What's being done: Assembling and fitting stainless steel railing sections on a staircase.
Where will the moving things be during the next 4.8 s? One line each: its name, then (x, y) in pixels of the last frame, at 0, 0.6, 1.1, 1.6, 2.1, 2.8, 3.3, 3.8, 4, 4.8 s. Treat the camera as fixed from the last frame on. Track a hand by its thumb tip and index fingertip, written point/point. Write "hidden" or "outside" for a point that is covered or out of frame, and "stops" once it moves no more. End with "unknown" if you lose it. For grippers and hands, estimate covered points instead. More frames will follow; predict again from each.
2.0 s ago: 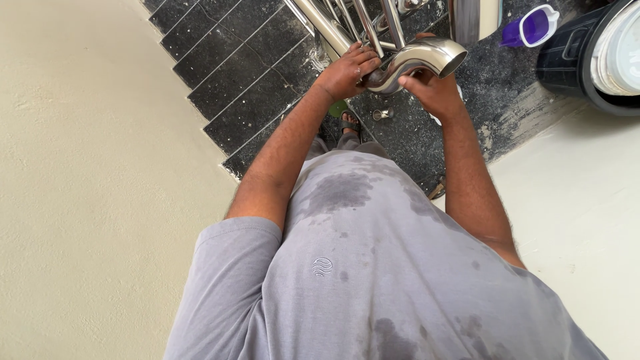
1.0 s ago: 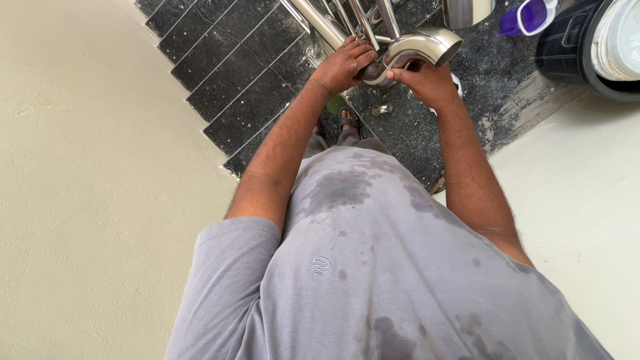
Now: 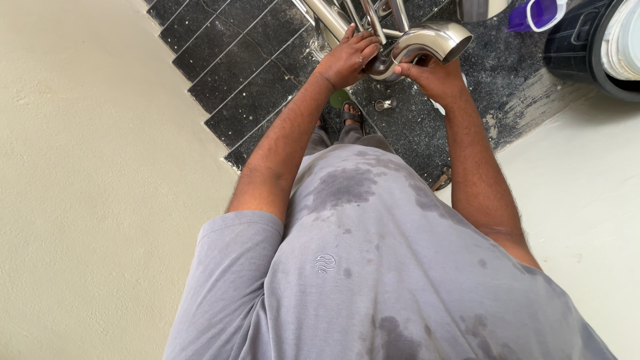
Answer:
curved steel pipe elbow: (431, 39) (428, 40) (427, 41) (423, 27) (416, 29) (412, 21) (410, 25) (409, 31) (413, 31) (418, 35)
left hand: (366, 72)/(380, 46) (368, 75)/(386, 45) (368, 72)/(384, 45) (367, 73)/(384, 43) (365, 75)/(383, 45) (364, 73)/(380, 42) (359, 74)/(376, 44) (355, 75)/(373, 46) (354, 76)/(374, 47) (358, 78)/(370, 35)
right hand: (394, 70)/(404, 51) (391, 70)/(404, 49) (388, 57)/(413, 33) (402, 58)/(420, 20) (396, 61)/(410, 38) (400, 56)/(410, 28) (408, 56)/(409, 33) (407, 58)/(407, 34) (409, 58)/(404, 30) (403, 60)/(400, 37)

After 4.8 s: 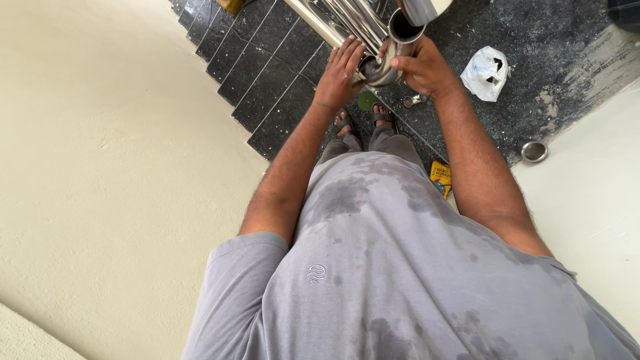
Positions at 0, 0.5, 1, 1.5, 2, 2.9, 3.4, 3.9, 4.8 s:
short steel pipe elbow: (373, 73) (378, 75) (374, 74) (399, 74) (398, 72) (399, 57) (381, 119) (388, 80) (391, 61)
curved steel pipe elbow: (402, 37) (408, 37) (409, 38) (420, 40) (420, 40) (391, 30) (360, 110) (423, 102) (424, 35)
curved steel pipe elbow: (414, 100) (414, 100) (414, 100) (414, 100) (414, 100) (414, 100) (434, 78) (441, 115) (502, 110)
left hand: (366, 86)/(368, 44) (367, 84)/(374, 50) (364, 91)/(371, 51) (416, 74)/(397, 35) (416, 70)/(397, 64) (417, 60)/(396, 47) (389, 132)/(390, 117) (421, 112)/(414, 79) (404, 68)/(388, 42)
right hand: (391, 65)/(386, 43) (400, 59)/(398, 36) (401, 56)/(403, 43) (404, 61)/(406, 48) (406, 62)/(406, 43) (501, 68)/(497, 68) (443, 64)/(453, 77) (442, 97)/(449, 99) (488, 107)/(505, 92)

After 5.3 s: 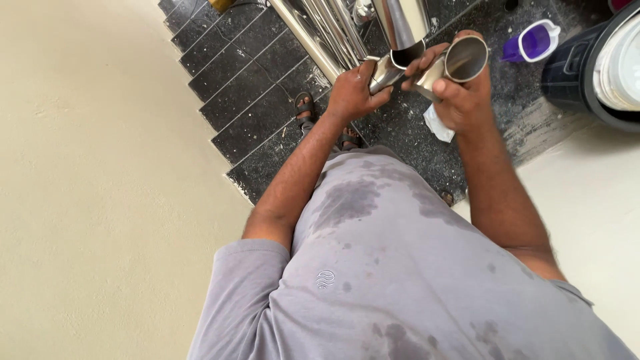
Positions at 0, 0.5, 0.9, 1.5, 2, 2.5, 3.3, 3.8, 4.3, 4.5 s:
curved steel pipe elbow: (398, 62) (391, 66) (389, 66) (389, 66) (390, 57) (388, 63) (393, 55) (387, 65) stops
curved steel pipe elbow: (450, 66) (413, 53) (413, 51) (413, 48) (423, 40) (415, 65) (408, 51) (399, 47) (403, 48) (400, 42)
right hand: (431, 83)/(444, 48) (396, 65)/(432, 25) (394, 64)/(425, 24) (392, 59)/(428, 27) (403, 58)/(438, 15) (445, 42)/(410, 19) (388, 64)/(415, 24) (389, 61)/(421, 29) (389, 58)/(424, 24) (387, 56)/(419, 27)

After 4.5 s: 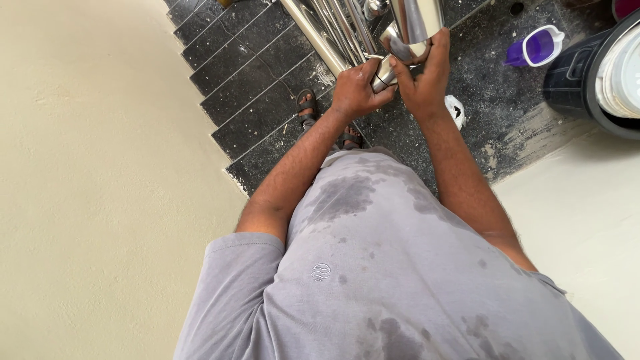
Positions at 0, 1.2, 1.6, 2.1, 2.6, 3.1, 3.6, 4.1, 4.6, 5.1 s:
short steel pipe elbow: (379, 82) (380, 84) (379, 85) (379, 87) (379, 84) (346, 83) stops
curved steel pipe elbow: (389, 69) (388, 73) (387, 74) (387, 75) (392, 72) (397, 63) (400, 62) (398, 66) (396, 65) (397, 72)
curved steel pipe elbow: (406, 46) (406, 49) (399, 38) (397, 41) (418, 48) (423, 39) (428, 32) (420, 31) (422, 32) (418, 38)
left hand: (389, 87)/(380, 65) (391, 91)/(381, 69) (393, 91)/(380, 65) (396, 91)/(378, 59) (396, 94)/(381, 59) (396, 85)/(387, 48) (411, 76)/(390, 59) (408, 78)/(388, 51) (408, 79)/(389, 55) (411, 88)/(391, 37)
right hand: (392, 59)/(425, 31) (387, 56)/(424, 33) (383, 48)/(424, 14) (382, 48)/(419, 21) (394, 46)/(431, 23) (403, 42)/(451, 13) (407, 49)/(447, 17) (399, 48)/(428, 14) (398, 48)/(422, 18) (392, 55)/(421, 18)

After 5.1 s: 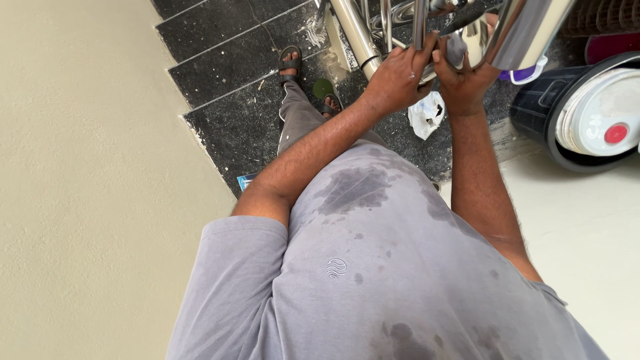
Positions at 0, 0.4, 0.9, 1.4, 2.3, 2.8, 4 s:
curved steel pipe elbow: (467, 44) (465, 48) (462, 43) (466, 40) (472, 39) (478, 37) (424, 75)
left hand: (430, 89)/(431, 32) (429, 89)/(432, 34) (431, 88)/(430, 37) (431, 86)/(429, 39) (430, 84)/(433, 34) (431, 86)/(434, 35) (403, 97)/(398, 84)
right hand: (434, 54)/(477, 24) (436, 56)/(483, 27) (437, 54)/(485, 32) (433, 59)/(486, 25) (442, 47)/(484, 28) (445, 46)/(485, 25) (407, 72)/(431, 68)

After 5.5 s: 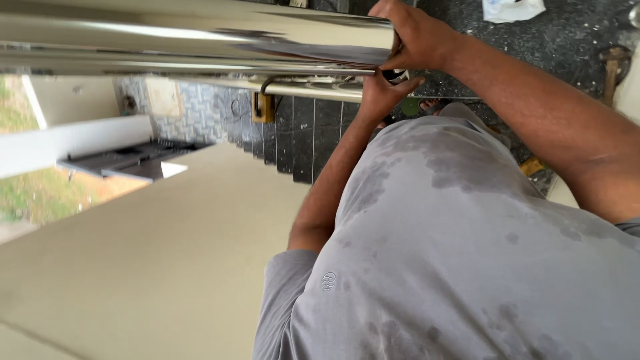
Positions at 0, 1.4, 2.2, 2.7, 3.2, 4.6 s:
short steel pipe elbow: (394, 76) (407, 96) (333, 152) (346, 130) (336, 128) (300, 179)
curved steel pipe elbow: hidden (501, 108) (464, 95) (454, 83) (444, 70) (359, 47)
curved steel pipe elbow: (396, 42) (526, 29) (473, 62) (459, 42) (411, 53) (411, 53)
left hand: (420, 82)/(396, 64) (421, 121)/(408, 87) (341, 161)/(327, 144) (361, 134)/(340, 122) (350, 135)/(328, 128) (314, 189)/(297, 182)
right hand: (377, 69)/(373, 23) (510, 57)/(490, 52) (463, 65)/(471, 65) (463, 24)/(472, 25) (443, 49)/(439, 58) (356, 70)/(362, 37)

